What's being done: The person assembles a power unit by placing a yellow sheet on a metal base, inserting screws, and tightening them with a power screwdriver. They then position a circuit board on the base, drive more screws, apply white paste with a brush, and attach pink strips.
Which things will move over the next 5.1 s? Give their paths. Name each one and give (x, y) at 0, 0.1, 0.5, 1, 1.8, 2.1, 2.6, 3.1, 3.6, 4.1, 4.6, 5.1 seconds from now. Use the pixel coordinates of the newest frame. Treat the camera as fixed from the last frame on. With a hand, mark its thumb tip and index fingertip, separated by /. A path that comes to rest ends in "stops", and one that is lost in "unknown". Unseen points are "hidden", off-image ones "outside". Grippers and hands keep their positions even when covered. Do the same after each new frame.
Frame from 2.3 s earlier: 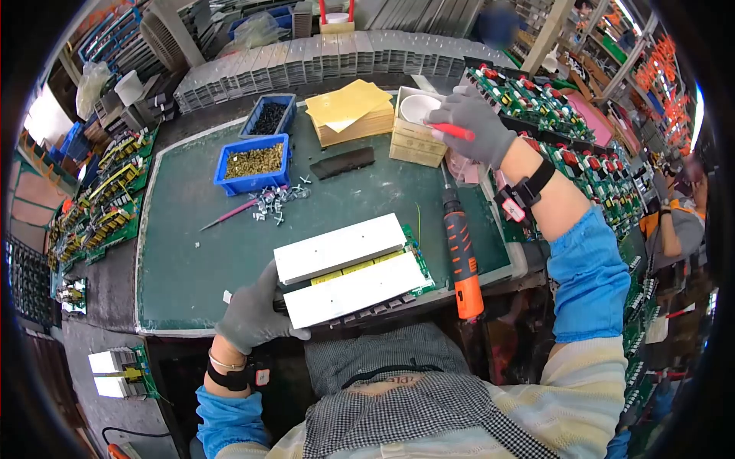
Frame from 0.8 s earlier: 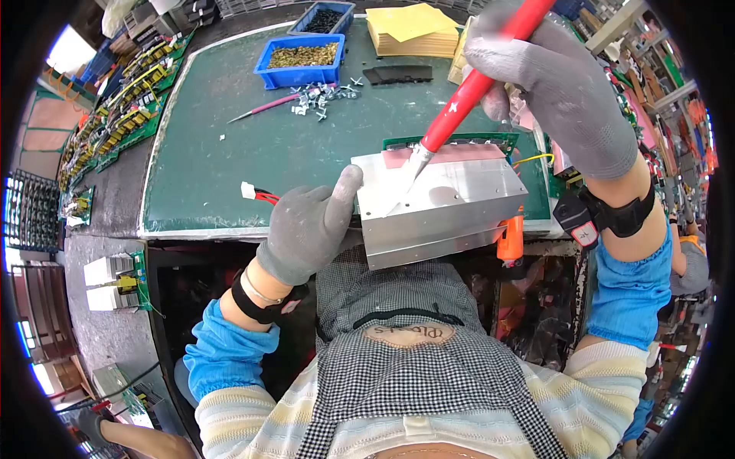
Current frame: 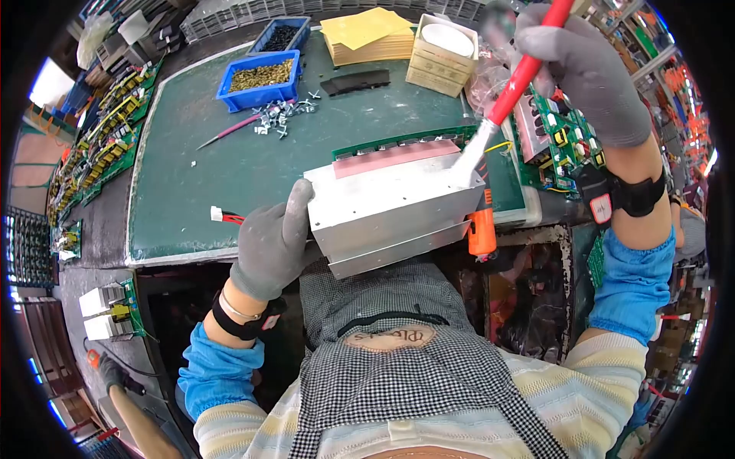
circuit board with two aluminum heat sinks: (396, 209) (395, 209) (395, 208) (395, 207) (390, 203) (389, 200) (386, 188) (372, 156) stops
red-handled brush: (525, 71) (502, 65) (454, 84) (524, 70) (524, 79) (506, 58) (574, 11) outside outside (480, 5) stops
left hand: (326, 237)/(300, 175) (323, 238)/(300, 175) (324, 238)/(300, 176) (325, 236)/(299, 173) (320, 235)/(299, 167) (321, 232)/(296, 159) (324, 225)/(295, 148) (329, 228)/(305, 140) (327, 228)/(303, 138) (325, 229)/(301, 138) (324, 230)/(289, 139) (472, 214)/(443, 106)
right hand: (528, 37)/(509, 44) (517, 28)/(495, 45) (445, 64)/(451, 73) (530, 36)/(517, 45) (527, 53)/(511, 53) (521, 29)/(505, 32) (585, 12)/outside outside (484, 18)/(477, 14) (481, 91)/(482, 83) (505, 94)/(502, 87) (518, 156)/(516, 146)

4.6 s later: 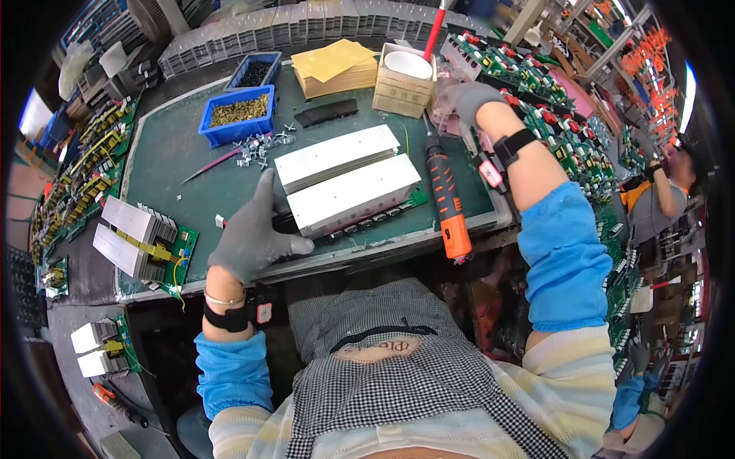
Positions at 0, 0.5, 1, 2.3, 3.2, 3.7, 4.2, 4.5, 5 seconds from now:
pink strip: hidden (429, 175) (393, 222) (364, 211) (361, 208) (360, 208) (349, 217) (360, 211) (360, 211)
left hand: (311, 250)/(272, 169) (441, 207)/(408, 125) (402, 249)/(390, 238) (334, 217)/(294, 220) (328, 216)/(287, 195) (330, 220)/(289, 194) (325, 217)/(284, 191) (310, 225)/(283, 192) (252, 231)/(242, 214)
right hand: (463, 109)/(461, 103) (474, 157)/(472, 150) (427, 252)/(420, 216) (401, 189)/(426, 186) (405, 189)/(423, 184) (401, 193)/(423, 178) (359, 201)/(415, 136) (419, 180)/(461, 129) (472, 140)/(470, 134)

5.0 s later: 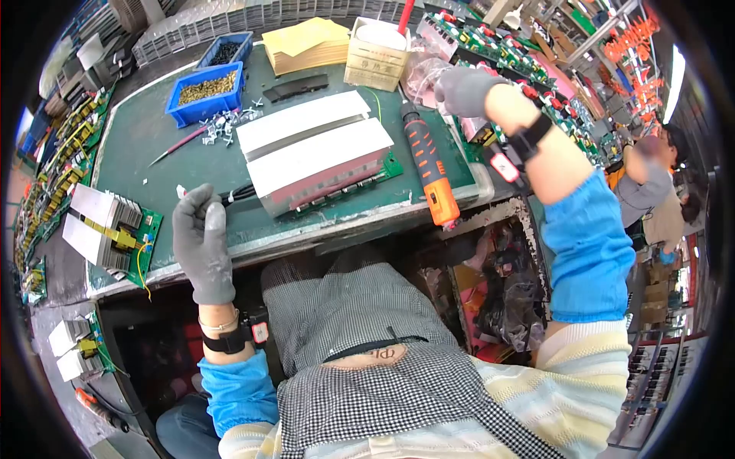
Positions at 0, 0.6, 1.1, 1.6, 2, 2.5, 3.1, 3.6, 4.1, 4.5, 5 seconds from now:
pink strip: hidden hidden hidden (400, 77) (306, 95) (277, 87) (297, 111) hidden hidden hidden hidden
left hand: (213, 207)/(204, 189) (215, 212)/(203, 189) (217, 212)/(204, 191) (253, 131)/(239, 77) (291, 115)/(290, 114) (232, 116)/(239, 113) (243, 125)/(260, 120) (224, 129)/(241, 113) (273, 134)/(267, 127) (274, 136)/(269, 126) (248, 138)/(249, 115)
right hand: (449, 108)/(447, 103) (425, 92)/(422, 92) (429, 97)/(425, 92) (452, 61)/(443, 62) (362, 74)/(344, 73) (329, 63)/(324, 62) (338, 93)/(328, 98) (352, 81)/(325, 76) (352, 119)/(322, 75) (352, 120)/(319, 73) (363, 116)/(323, 74)

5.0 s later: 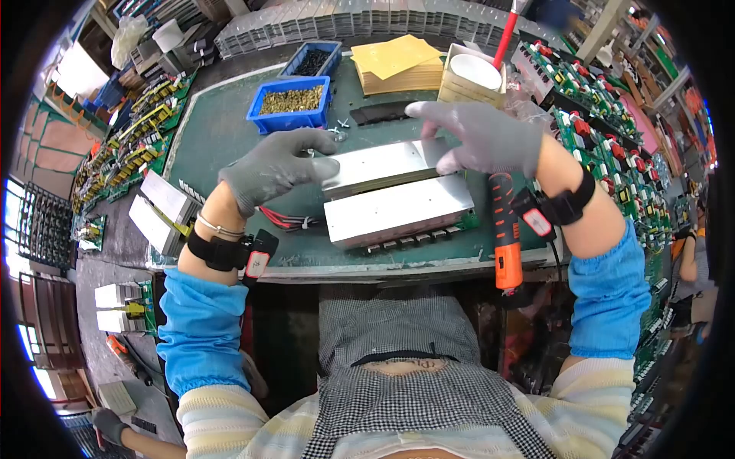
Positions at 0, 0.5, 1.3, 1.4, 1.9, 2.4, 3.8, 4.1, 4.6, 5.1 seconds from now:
yellow sheet: (395, 56) (395, 56) (392, 27) (398, 42) (402, 178) (397, 186) stops
handful of small black screws: hidden hidden hidden hidden hidden hidden hidden hidden (301, 49) (287, 113)
left hand: (328, 173)/(332, 144) (384, 77)/(356, 45) (363, 42)/(326, 25) (343, 67)/(319, 29) (359, 240)/(336, 142) (331, 180)/(312, 144) (310, 78)/(303, 66) (314, 75)/(323, 69) (308, 37)/(310, 45) (276, 97)/(296, 101)
right hand: (448, 168)/(412, 114) (513, 243)/(515, 172) (528, 273)/(533, 207) (529, 266)/(535, 197) (465, 181)/(463, 146) (459, 191)/(458, 159) (499, 213)/(493, 158) (502, 215)/(494, 166) (498, 227)/(490, 175) (423, 205)/(401, 135)

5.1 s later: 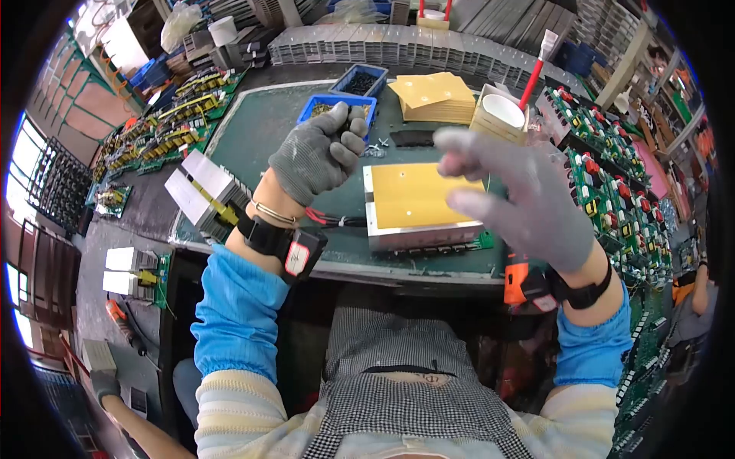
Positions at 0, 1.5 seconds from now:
handful of small black screws: (347, 120) (319, 202)
left hand: (339, 105)/(357, 111) (312, 193)/(320, 181)
right hand: (461, 197)/(450, 145) (406, 158)/(397, 144)

